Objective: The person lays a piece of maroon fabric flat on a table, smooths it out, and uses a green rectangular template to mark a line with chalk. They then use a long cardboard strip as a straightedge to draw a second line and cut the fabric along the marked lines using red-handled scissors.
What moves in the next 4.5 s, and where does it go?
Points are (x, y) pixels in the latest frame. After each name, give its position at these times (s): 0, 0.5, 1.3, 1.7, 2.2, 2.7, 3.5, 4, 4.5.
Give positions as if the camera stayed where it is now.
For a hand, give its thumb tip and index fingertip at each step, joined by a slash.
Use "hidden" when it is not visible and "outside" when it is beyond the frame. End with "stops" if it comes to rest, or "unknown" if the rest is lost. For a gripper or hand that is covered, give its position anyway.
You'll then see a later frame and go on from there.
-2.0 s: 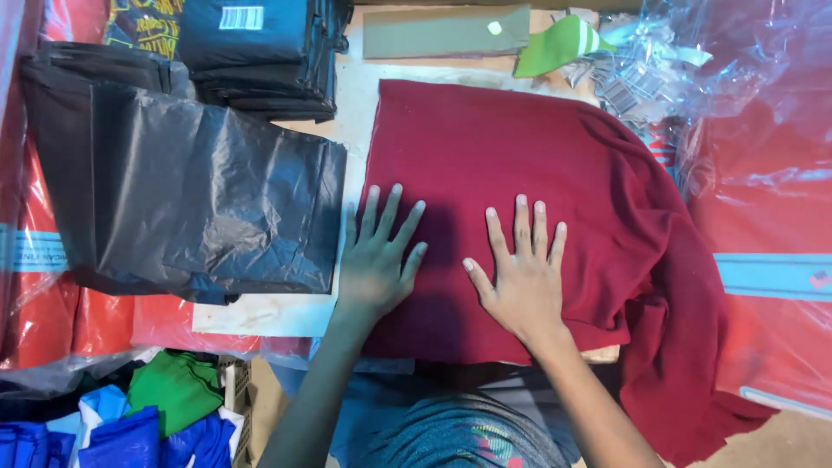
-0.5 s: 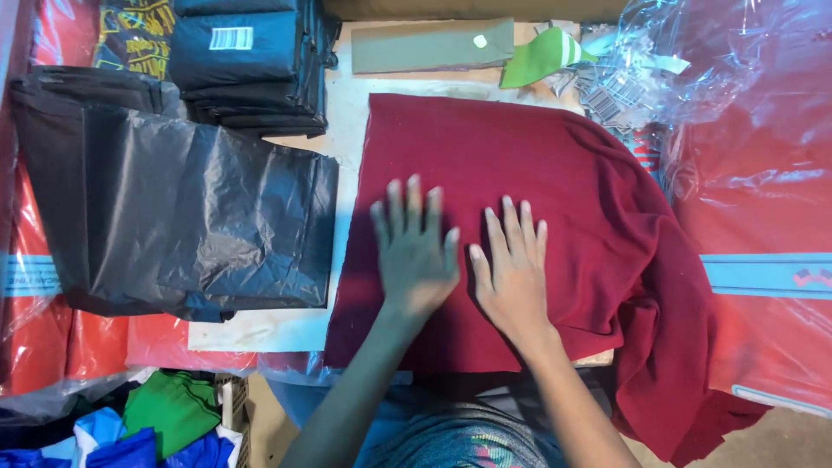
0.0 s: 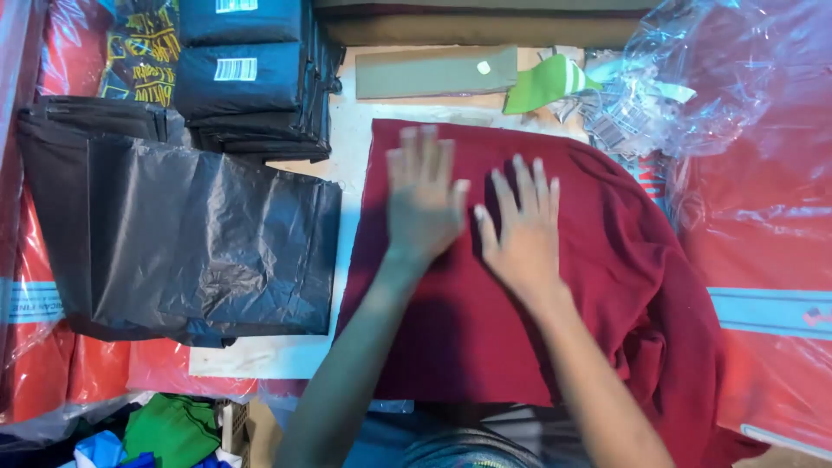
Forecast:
green template with white stripes: (549, 83) (549, 83) (549, 83) (549, 83) (549, 83) (549, 83) (549, 83) (540, 87) (451, 192)
left hand: (459, 179)/(447, 139) (436, 154)/(427, 119) (396, 125)/(391, 120) (464, 175)/(460, 134) (456, 164)/(447, 127) (454, 164)/(444, 125) (453, 166)/(445, 128) (446, 201)/(432, 163) (425, 187)/(426, 181)
right hand: (477, 211)/(493, 173) (518, 177)/(536, 141) (577, 153)/(592, 127) (482, 177)/(501, 136) (504, 120)/(504, 97) (487, 93)/(473, 89) (544, 98)/(548, 103) (559, 94)/(554, 110) (482, 197)/(482, 200)

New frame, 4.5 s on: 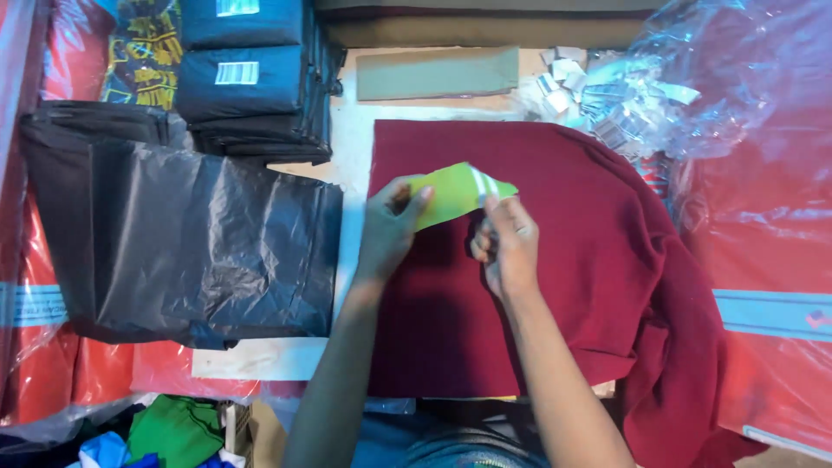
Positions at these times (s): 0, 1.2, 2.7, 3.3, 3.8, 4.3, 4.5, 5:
green template with white stripes: (456, 192) (430, 142) (421, 143) stops
left hand: (430, 187)/(431, 181) (407, 167)/(420, 140) (460, 178)/(471, 137) (462, 180)/(472, 138) (464, 178)/(472, 143) (463, 176)/(473, 146) (464, 176)/(473, 151) (464, 179)/(469, 151)
right hand: (488, 197)/(487, 201) (470, 145)/(475, 146) (481, 128)/(482, 116) (477, 131)/(474, 122) (476, 127)/(474, 121) (484, 124)/(484, 116) (481, 127)/(480, 119) (486, 137)/(482, 129)

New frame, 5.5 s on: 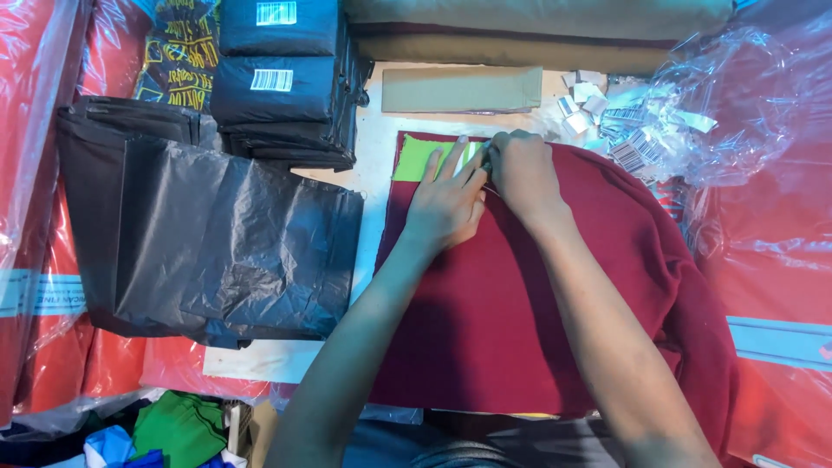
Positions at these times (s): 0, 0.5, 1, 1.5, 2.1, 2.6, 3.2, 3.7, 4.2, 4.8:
green template with white stripes: (437, 160) (440, 163) (438, 161) (440, 159) (441, 160) (438, 165) (435, 317) (425, 342) (407, 376) (406, 376)
small yellow chalk: hidden hidden hidden hidden (506, 179) (515, 179) hidden hidden hidden (459, 383)
left hand: (482, 197)/(481, 181) (482, 199)/(482, 181) (479, 200)/(483, 177) (479, 197)/(486, 174) (478, 192)/(486, 165) (464, 181)/(465, 174) (465, 335)/(465, 325) (435, 393)/(436, 358) (411, 411)/(411, 393) (435, 405)/(427, 364)
right hand: (499, 153)/(494, 149) (505, 161)/(498, 165) (499, 184)/(490, 181) (495, 185)/(492, 175) (513, 188)/(509, 171) (524, 185)/(521, 167) (482, 316)/(479, 301) (464, 364)/(458, 346) (445, 405)/(441, 396) (464, 400)/(455, 391)

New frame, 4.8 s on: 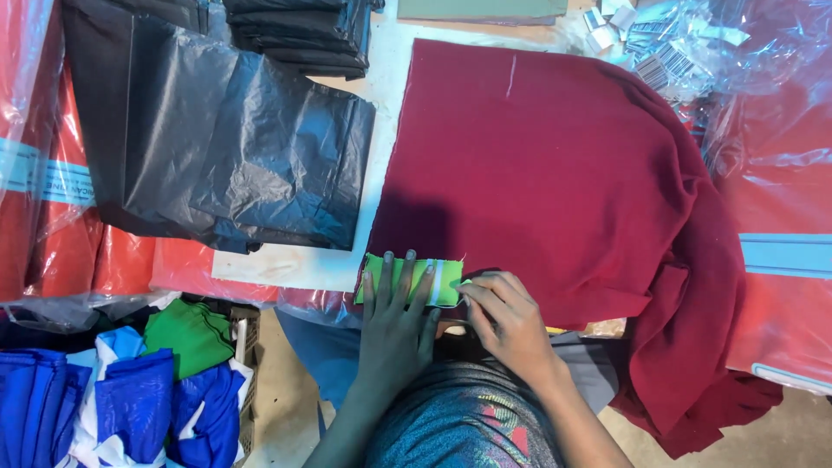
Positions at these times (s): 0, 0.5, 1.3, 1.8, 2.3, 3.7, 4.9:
left hand: (439, 311)/(433, 269) (449, 313)/(450, 272) (441, 316)/(461, 277) stops
right hand: (469, 299)/(460, 290) (475, 284)/(472, 270) (467, 281)/(466, 263) (470, 278)/(467, 267) (462, 294)/(458, 288) (466, 282)/(460, 274) (463, 304)/(464, 300)

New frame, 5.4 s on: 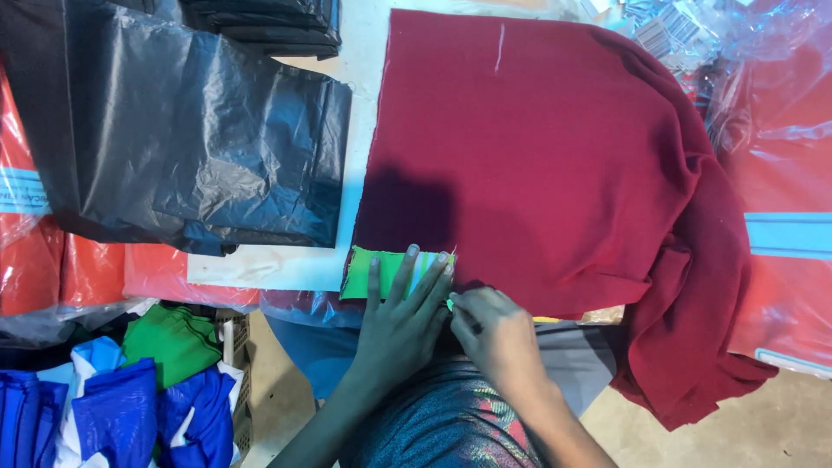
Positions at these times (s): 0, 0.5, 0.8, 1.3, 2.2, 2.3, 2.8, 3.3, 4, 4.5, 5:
green template with white stripes: (397, 274) (411, 258) (418, 239) (521, 191) outside (587, 3) outside outside stops
small yellow chalk: (450, 304) (508, 257) (517, 254) (533, 249) hidden hidden hidden hidden hidden hidden hidden
long cardboard strip: outside outside outside outside outside outside outside outside (429, 201) (435, 200) (439, 200)
left hand: (445, 307)/(452, 269) (402, 258)/(406, 255) (387, 218)/(398, 206) (497, 198)/(494, 194) outside outside outside outside (459, 99)/(436, 47) (468, 136)/(459, 90) (452, 88)/(451, 47)
right hand: (456, 312)/(455, 303) (512, 255)/(506, 248) (511, 252)/(501, 252) (541, 219)/(507, 242) (604, 19)/(609, 30) (594, 28)/(596, 38) (611, 4)/(609, 11) (454, 159)/(481, 93) (447, 244)/(465, 262) (539, 208)/(554, 182) (606, 128)/(615, 114)

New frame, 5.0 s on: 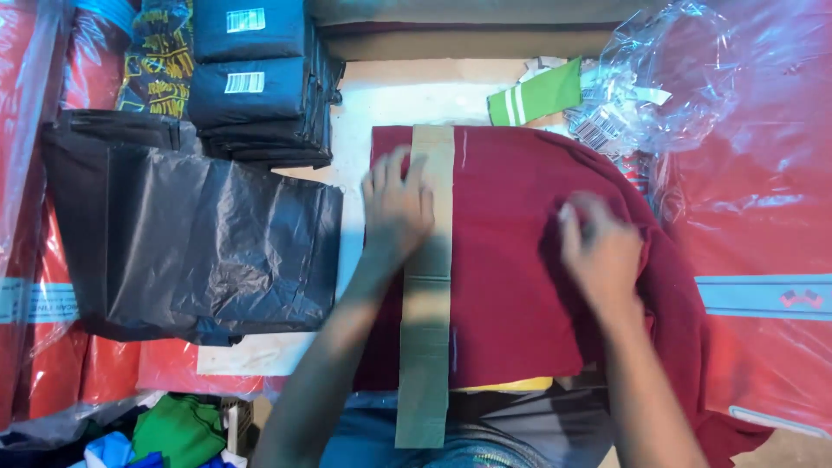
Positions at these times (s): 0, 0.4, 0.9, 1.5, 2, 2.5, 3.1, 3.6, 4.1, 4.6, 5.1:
maroon fabric: (520, 257) (515, 256) (520, 237) stops
small yellow chalk: hidden hidden hidden (516, 219) (499, 163) (484, 112) (485, 116) (481, 116) (476, 115) (469, 159) (473, 180)
long cardboard strip: (428, 278) (427, 275) (434, 251) (442, 252) (440, 251) (441, 250) (443, 233) stops
left hand: (429, 187)/(425, 156) (442, 127)/(435, 125) (440, 119)/(439, 93) (462, 178)/(464, 146) (464, 177)/(463, 149) (461, 163)/(465, 130) (463, 140)/(465, 118) (463, 163)/(470, 129) stops
right hand: (562, 215)/(568, 202) (595, 148)/(603, 152) (564, 154)/(581, 147) (520, 230)/(503, 205) (521, 184)/(515, 173) (486, 114)/(487, 108) (488, 118)/(490, 111) (482, 118)/(484, 112) (481, 121)/(479, 113) (473, 152)/(473, 147) (476, 182)/(472, 175)

